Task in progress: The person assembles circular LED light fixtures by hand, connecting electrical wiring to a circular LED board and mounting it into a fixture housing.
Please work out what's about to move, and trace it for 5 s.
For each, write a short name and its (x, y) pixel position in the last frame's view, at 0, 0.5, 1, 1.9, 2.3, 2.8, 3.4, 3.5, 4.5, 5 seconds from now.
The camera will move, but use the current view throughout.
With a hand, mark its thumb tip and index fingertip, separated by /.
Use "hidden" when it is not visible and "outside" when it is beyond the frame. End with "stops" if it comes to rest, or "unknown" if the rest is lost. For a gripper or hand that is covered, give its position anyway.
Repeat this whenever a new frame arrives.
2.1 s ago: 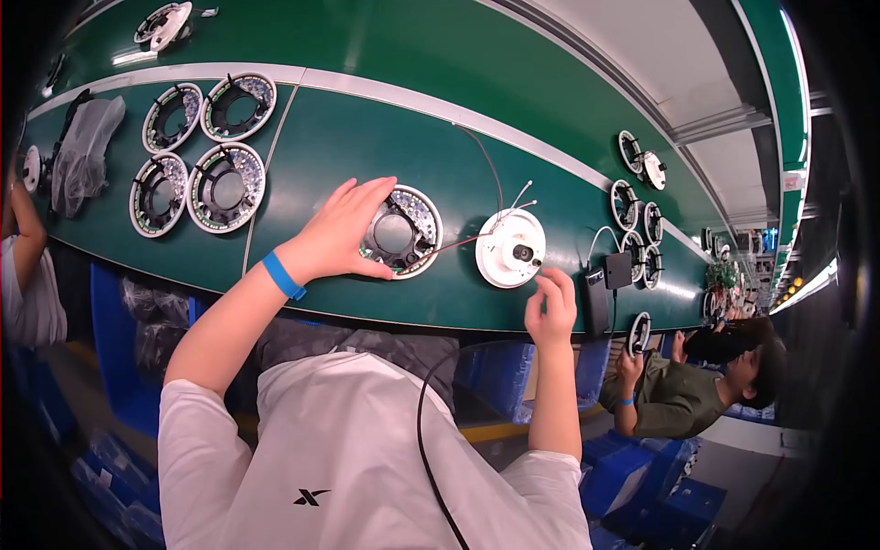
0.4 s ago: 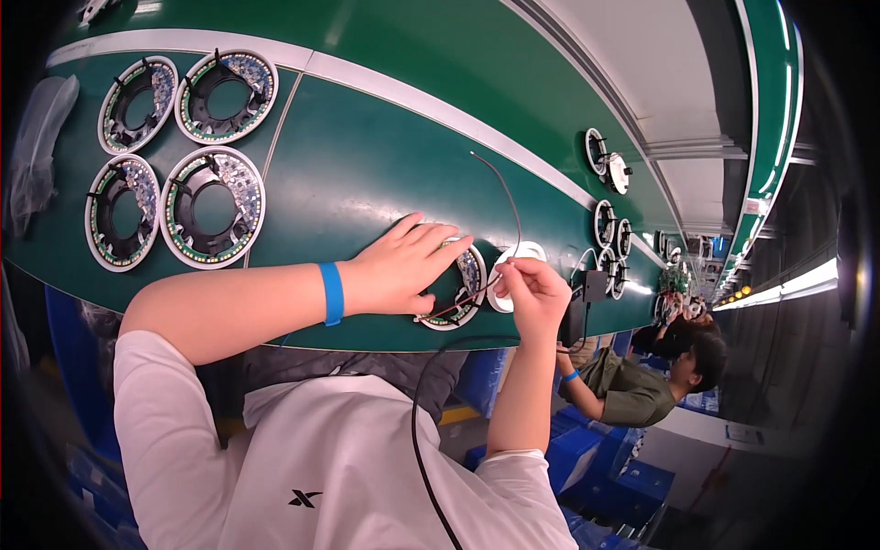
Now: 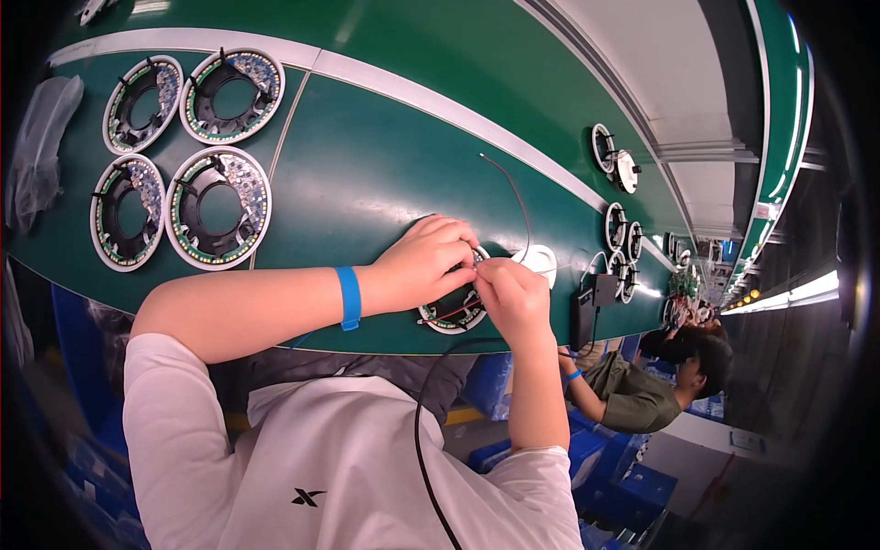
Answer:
round LED ring housing: (454, 291) (457, 293) (475, 295) (475, 297) (474, 297) (475, 294) (479, 293) (481, 288) (483, 294) (480, 295)
left hand: (468, 276)/(465, 268) (462, 273)/(462, 265) (462, 310)/(489, 241) (455, 324)/(495, 239) (455, 324)/(496, 241) (456, 321)/(494, 241) (457, 320)/(499, 244) (458, 313)/(501, 239) (464, 318)/(501, 245) (465, 317)/(501, 243)
right hand: (480, 274)/(487, 273) (475, 279)/(480, 271) (497, 266)/(495, 269) (495, 262)/(505, 264) (497, 264)/(510, 261) (495, 260)/(512, 258) (500, 300)/(513, 296) (478, 340)/(469, 333) (505, 265)/(516, 276) (505, 267)/(515, 276)

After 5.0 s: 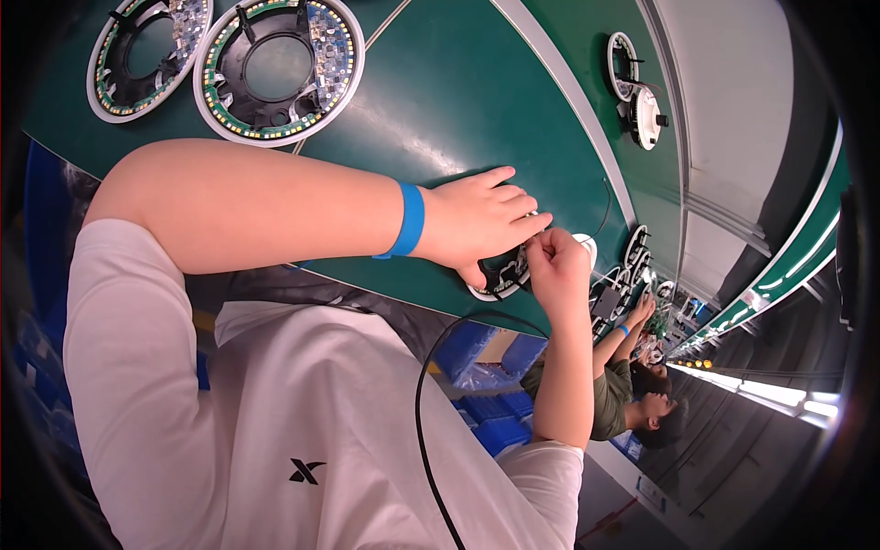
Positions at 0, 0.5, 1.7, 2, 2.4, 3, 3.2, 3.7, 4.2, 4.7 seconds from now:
round LED ring housing: (503, 258) (505, 260) (490, 253) (496, 244) (488, 220) (476, 217) (476, 217) (463, 212) (483, 216) (504, 237)
left hand: (475, 275)/(543, 214) (477, 277)/(544, 217) (460, 265)/(527, 207) (460, 245)/(526, 204) (452, 207)/(511, 196) (490, 179)/(521, 184) (500, 228)/(513, 232) (508, 205)/(519, 188) (487, 187)/(518, 166) (480, 260)/(537, 187)
right hand: (531, 239)/(537, 252) (533, 238)/(538, 253) (528, 233)/(546, 236) (600, 297)/(608, 290) (585, 270)/(586, 255) (564, 267)/(565, 250) (560, 261)/(558, 238) (538, 254)/(534, 250) (503, 227)/(499, 227) (523, 240)/(522, 243)

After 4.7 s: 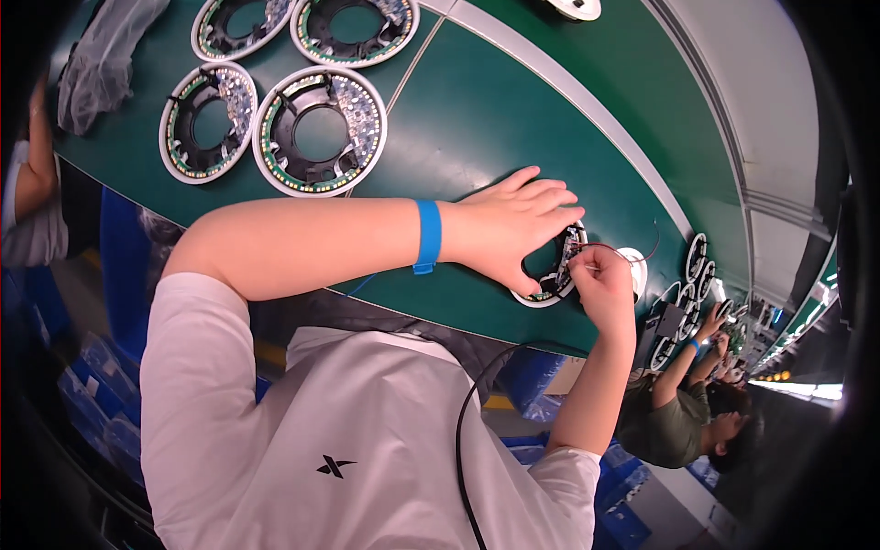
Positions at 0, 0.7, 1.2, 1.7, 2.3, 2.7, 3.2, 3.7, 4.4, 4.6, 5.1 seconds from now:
round LED ring housing: (550, 261) (562, 274) (562, 271) (559, 266) (545, 261) (537, 252) (543, 246) (549, 240) (550, 244) (555, 246) (559, 245)
left hand: (530, 284)/(576, 211) (532, 301)/(590, 226) (532, 292)/(586, 223) (529, 290)/(583, 221) (515, 285)/(569, 215) (508, 279)/(558, 207) unknown
right hand: (574, 263)/(573, 266) (584, 279)/(589, 283) (581, 268)/(586, 273) (582, 269)/(583, 272) (569, 266)/(572, 263) (653, 235)/(649, 238) (673, 256)/(671, 247) (631, 285)/(631, 274) (562, 272)/(565, 265) (568, 267)/(561, 262) (581, 263)/(581, 266)

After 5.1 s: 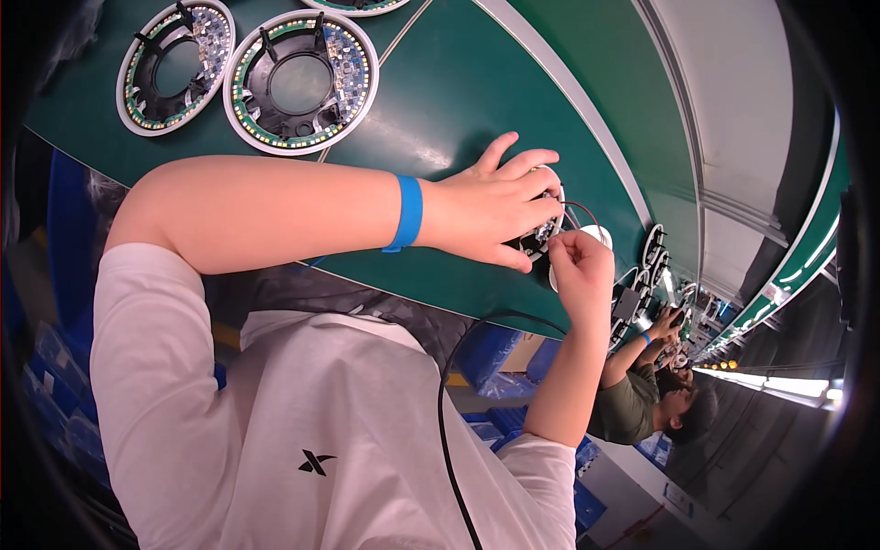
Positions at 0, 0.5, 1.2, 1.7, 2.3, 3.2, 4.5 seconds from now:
round LED ring housing: (533, 220) (525, 219) (525, 217) (537, 224) (630, 236) (626, 66) (682, 94)
white round cover with wires: (586, 252) (586, 252) (586, 252) (586, 252) (579, 233) (670, 128) (701, 164)
round LED ring housing: (301, 82) (301, 82) (301, 82) (301, 82) (301, 82) (301, 82) (466, 171)
left hand: (520, 260)/(547, 214) (507, 253)/(557, 190) (506, 252)/(556, 190) (498, 254)/(553, 194) (470, 219)/(533, 141) (565, 64)/(583, 16) (416, 212)/(439, 166)
right hand: (551, 239)/(550, 243) (553, 229)/(556, 231) (552, 221)/(554, 223) (625, 279)/(635, 269) (569, 243)/(558, 235) (633, 120)/(618, 118) (598, 176)/(597, 172)

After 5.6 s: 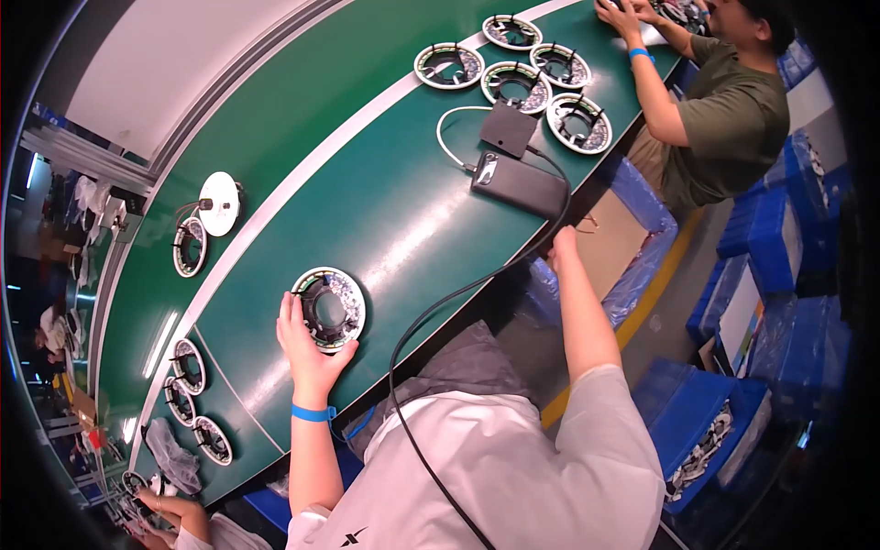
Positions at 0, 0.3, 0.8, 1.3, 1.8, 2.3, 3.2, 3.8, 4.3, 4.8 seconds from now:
round LED ring housing: (327, 311) (330, 310) (332, 301) (290, 303) (283, 321) (271, 339) (280, 345) (290, 344) (288, 340) (300, 346)
white round cover with wires: hidden hidden (586, 225) (540, 221) (333, 264) (311, 294) stops
left hand: (351, 343)/(295, 296) (356, 341)/(292, 294) (359, 325)/(295, 281) (323, 318)/(264, 282) (349, 325)/(291, 287) (363, 323)/(305, 284) (374, 318)/(320, 278) (382, 309)/(326, 271) (379, 307)/(322, 270) (399, 320)/(334, 277)
right hand: (555, 218)/(546, 217) (552, 205)/(546, 202) (593, 237)/(593, 239) (555, 235)/(565, 220) (412, 253)/(405, 240) (422, 300)/(402, 285) (369, 241)/(366, 237) (381, 229)/(381, 246) (363, 257)/(367, 265) (378, 244)/(388, 244)

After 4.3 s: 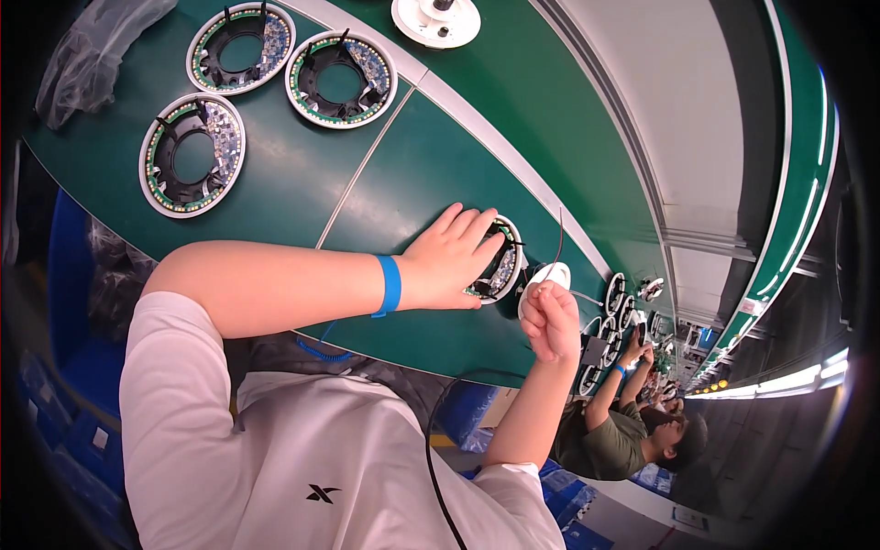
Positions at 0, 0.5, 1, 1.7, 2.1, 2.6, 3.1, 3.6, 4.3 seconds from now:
round LED ring housing: (490, 258) (487, 276) (488, 279) (491, 281) (494, 282) (497, 285) (493, 279) (488, 277) (460, 262)
left hand: (474, 297)/(498, 233) (471, 320)/(492, 246) (472, 315)/(490, 256) (485, 316)/(488, 260) (486, 316)/(486, 265) (487, 318)/(488, 265) (482, 310)/(487, 259) (478, 307)/(490, 252) (440, 290)/(459, 236)
right hand: (543, 288)/(538, 293) (511, 267)/(511, 275) (511, 268)/(511, 275) (512, 276)/(514, 281) (514, 276)/(515, 282) (513, 276)/(516, 283) (510, 266)/(532, 271) (507, 263)/(521, 268) (549, 351)/(548, 345)

